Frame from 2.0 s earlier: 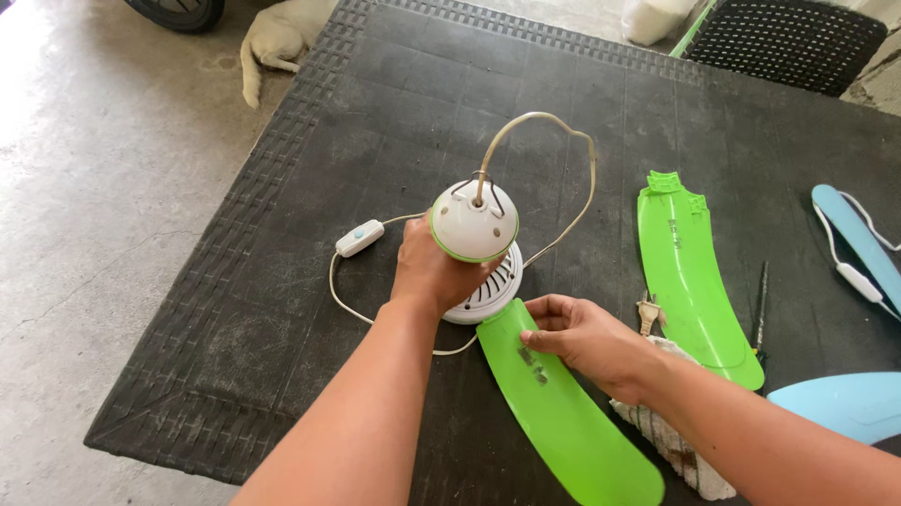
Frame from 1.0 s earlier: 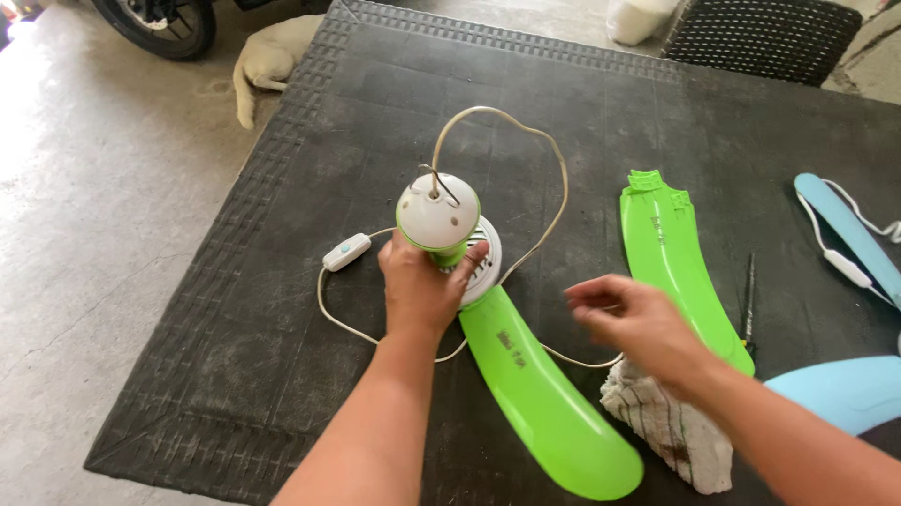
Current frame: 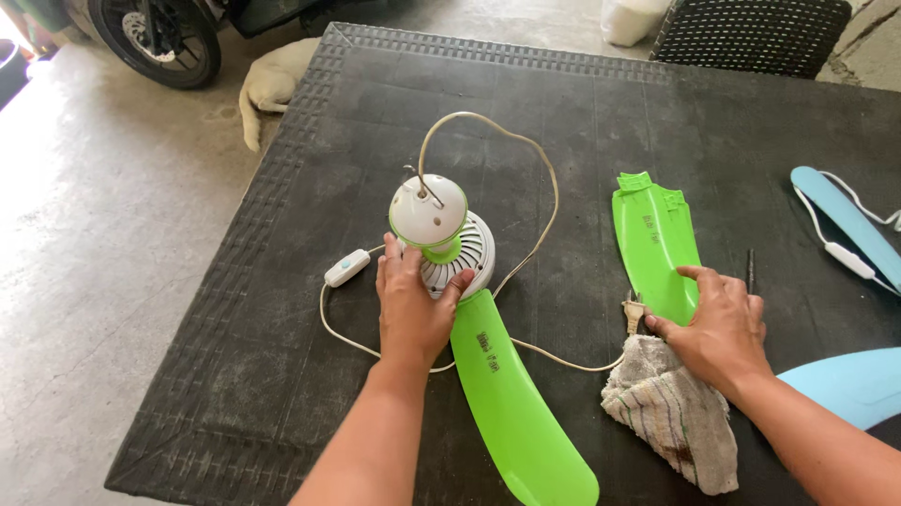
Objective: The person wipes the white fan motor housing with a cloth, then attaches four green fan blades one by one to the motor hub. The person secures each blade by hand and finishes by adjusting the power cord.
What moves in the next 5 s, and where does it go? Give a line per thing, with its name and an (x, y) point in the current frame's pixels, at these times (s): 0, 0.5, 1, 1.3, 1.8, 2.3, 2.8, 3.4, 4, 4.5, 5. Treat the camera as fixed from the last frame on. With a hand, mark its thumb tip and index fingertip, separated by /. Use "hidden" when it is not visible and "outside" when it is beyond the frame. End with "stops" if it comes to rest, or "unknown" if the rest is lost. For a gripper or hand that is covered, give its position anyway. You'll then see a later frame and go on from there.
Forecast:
green fan blade: (659, 256) (664, 252) (605, 284) (579, 312) (566, 347) (595, 383) (561, 301) (543, 294) (556, 269) (602, 321) (604, 347)
striped off-white cloth: (673, 410) (673, 410) (673, 410) (673, 410) (672, 423) (595, 344) (593, 382) (576, 365) (590, 336) (678, 308) (700, 246)
left hand: (472, 280)/(429, 239) (533, 311)/(500, 290) (595, 286)/(573, 269) (565, 306)/(556, 298) (554, 308)/(554, 304) (535, 287)/(616, 289) (514, 262)/(609, 276) (486, 269)/(577, 274) (526, 276)/(591, 280) (580, 281)/(549, 250) (537, 228)/(563, 226)
right hand: (647, 323)/(688, 270) (671, 287)/(710, 239) (649, 310)/(634, 302) (644, 289)/(641, 273) (620, 377)/(626, 316) (598, 370)/(591, 290) (589, 405)/(581, 337) (575, 402)/(557, 329) (585, 349)/(573, 289) (617, 310)/(607, 290) (635, 257)/(659, 220)

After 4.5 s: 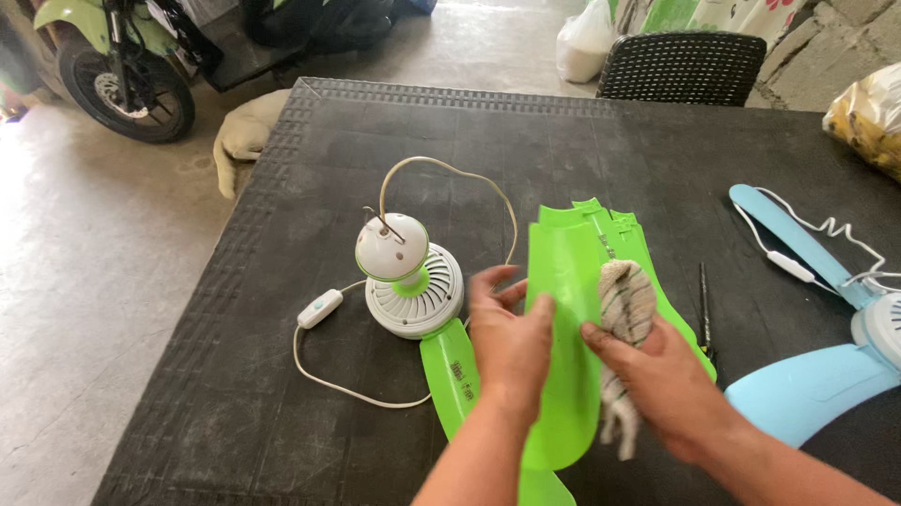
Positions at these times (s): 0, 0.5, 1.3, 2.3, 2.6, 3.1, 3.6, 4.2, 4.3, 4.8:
green fan blade: (459, 394) (459, 394) (459, 394) (459, 394) (459, 394) (459, 394) (459, 394) (459, 394) (475, 441) (384, 424)
green fan blade: (566, 337) (569, 364) (601, 406) (502, 261) (520, 278) (522, 279) (600, 370) (635, 383) (629, 391) (594, 405)
striped off-white cloth: (625, 320) (637, 263) (541, 275) (562, 269) (579, 304) (576, 295) (641, 269) stops
left hand: (546, 300)/(515, 272) (499, 252)/(527, 248) (485, 248)/(561, 244) (500, 235)/(537, 209) (439, 226)/(471, 190) (469, 236)/(504, 206) (525, 284)/(544, 278) (459, 288)/(370, 270) (459, 272)/(385, 255) (426, 258)/(417, 252)
right hand: (581, 326)/(571, 307) (592, 274)/(612, 239) (556, 316)/(533, 243) (588, 306)/(578, 233) (599, 338)/(571, 267) (597, 335)/(577, 270) (586, 259)/(545, 294) (554, 334)/(574, 323) (545, 337)/(565, 332) (514, 337)/(518, 327)

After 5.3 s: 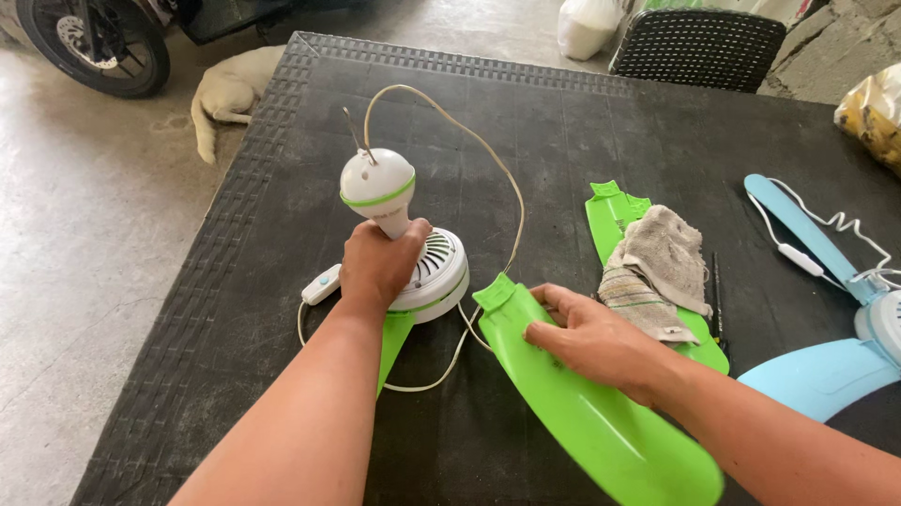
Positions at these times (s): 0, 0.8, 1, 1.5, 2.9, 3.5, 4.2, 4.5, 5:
left hand: (424, 226)/(410, 234) (425, 228)/(426, 236) (424, 228)/(426, 236) (423, 227)/(429, 234) (433, 232)/(423, 241) stops
right hand: (516, 325)/(514, 307) (471, 300)/(477, 333) (470, 299)/(478, 331) (469, 299)/(479, 333) (476, 304)/(480, 329) (474, 301)/(477, 323) (473, 308)/(477, 329) (473, 306)/(477, 323) (473, 303)/(476, 318)

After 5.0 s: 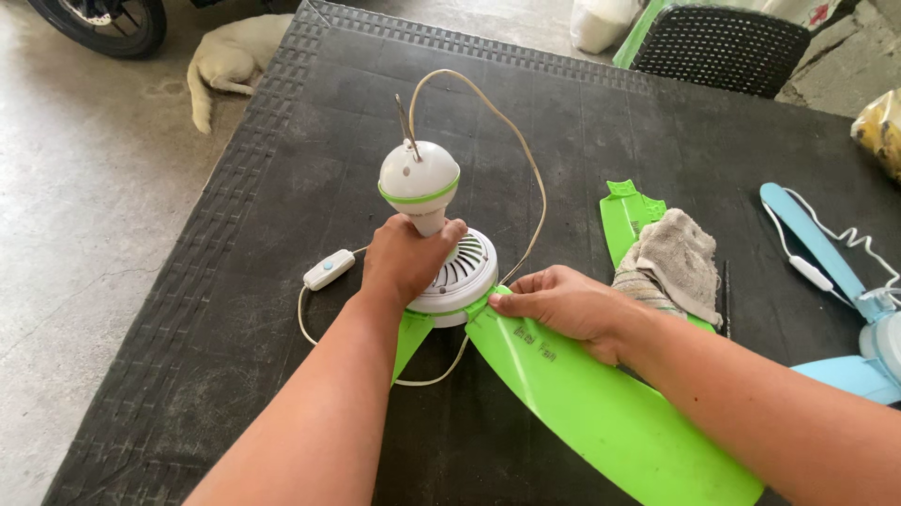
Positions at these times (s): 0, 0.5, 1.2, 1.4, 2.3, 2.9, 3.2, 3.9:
green fan blade: (411, 337) (412, 336) (300, 424) (295, 419) (289, 419) (282, 420) (290, 422) (277, 415)
green fan blade: (605, 403) (607, 399) (590, 414) (585, 416) (579, 411) (574, 410) (581, 414) (530, 419)
left hand: (458, 229)/(444, 236) (458, 226)/(445, 232) (486, 239)/(421, 237) (465, 227)/(420, 232) (458, 227)/(422, 238) (455, 225)/(412, 242) (458, 227)/(420, 236) (466, 239)/(424, 238)
right hand: (491, 300)/(492, 315) (491, 301)/(491, 315) (488, 307)/(484, 325) (487, 312)/(484, 332) (480, 306)/(478, 325) (476, 299)/(472, 317) (479, 307)/(475, 328) (580, 274)/(576, 268)

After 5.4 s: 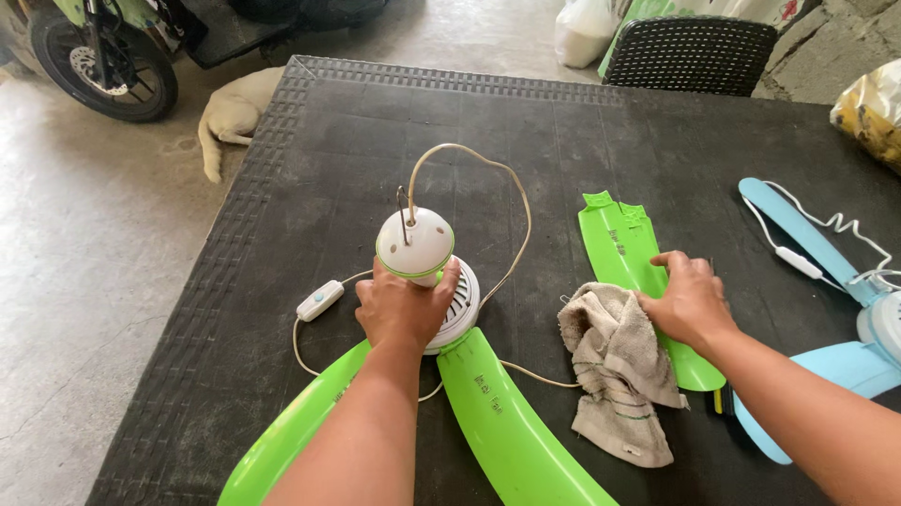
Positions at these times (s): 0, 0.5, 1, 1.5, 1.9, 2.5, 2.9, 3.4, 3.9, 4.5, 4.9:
white fan motor housing with cord: (422, 281) (410, 266) (414, 280) (410, 271) (413, 272) (410, 269) (405, 246) (435, 248) (420, 261) (415, 277) (416, 287)
green fan blade: (293, 424) (273, 404) (276, 412) (264, 401) (252, 360) (245, 348) (233, 321) (268, 307) (252, 297) (251, 314) (261, 317)
green fan blade: (514, 429) (492, 413) (483, 420) (474, 420) (425, 420) (420, 422) (380, 396) (404, 383) (389, 368) (409, 421) (380, 430)
green fan blade: (629, 267) (645, 271) (640, 278) (590, 365) (600, 387) (603, 403) (605, 407) (579, 418) (562, 419) (563, 405) (563, 405)
left hand: (459, 268)/(400, 257) (449, 254)/(411, 247) (454, 275)/(372, 251) (464, 276)/(393, 241) (464, 293)/(416, 247) (438, 260)/(408, 253) (424, 232)/(405, 244) (448, 236)/(434, 244) (436, 244)/(421, 253) (447, 263)/(387, 233) (514, 320)/(509, 331)
right hand: (632, 295)/(660, 261) (647, 283)/(663, 268) (655, 260)/(643, 256) (591, 347)/(584, 315) (584, 335)/(574, 332) (578, 346)/(570, 337) (581, 341)/(569, 340) (560, 351)/(551, 373) (539, 355)/(524, 364) (556, 336)/(540, 349) (548, 338)/(536, 344)

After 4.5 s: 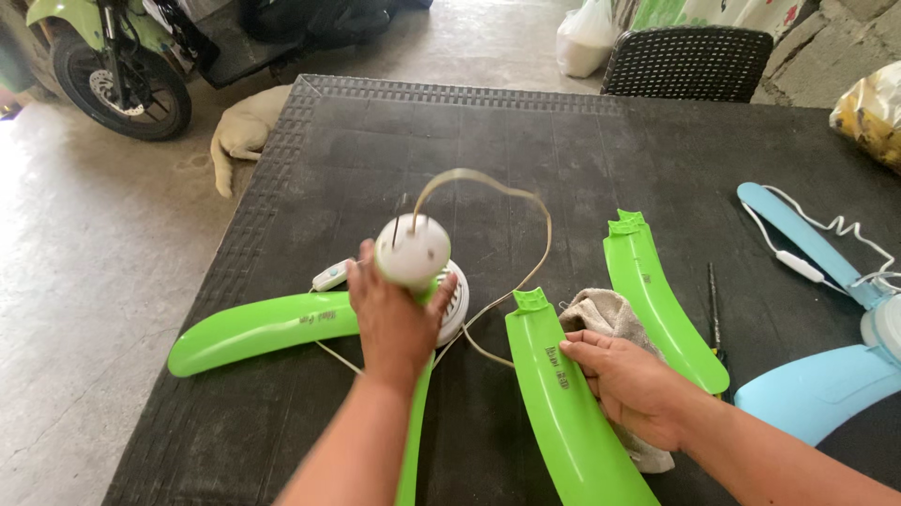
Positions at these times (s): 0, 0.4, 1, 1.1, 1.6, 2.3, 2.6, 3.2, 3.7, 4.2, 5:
green fan blade: (415, 429) (387, 438) stops
green fan blade: (570, 410) (570, 411) (561, 349) (561, 336) (619, 389) (621, 380) (574, 331) (584, 318) (556, 292) (560, 300) (571, 316)
striped off-white cloth: (608, 320) (608, 320) (626, 425) (617, 406) (566, 318) (661, 329) (628, 349) (638, 329) (647, 386) (614, 359) (670, 402)
left hand: (450, 272)/(391, 245) (518, 327)/(514, 338) (482, 307)/(501, 317) (476, 302)/(495, 311) (519, 303)/(534, 306) (541, 283)/(552, 284) (531, 252)/(547, 258) (542, 254)/(550, 257) (495, 237)/(511, 240) (515, 250)/(528, 251) (537, 284)/(540, 278)
right hand: (561, 341)/(545, 355) (553, 344)/(542, 350) (600, 318)/(593, 302) (616, 302)/(606, 287) (585, 264)/(582, 252) (621, 287)/(593, 275) (595, 336)/(580, 327) (630, 315)/(600, 313) (617, 399)/(608, 369) (587, 359)/(580, 346) (569, 292)/(554, 281)

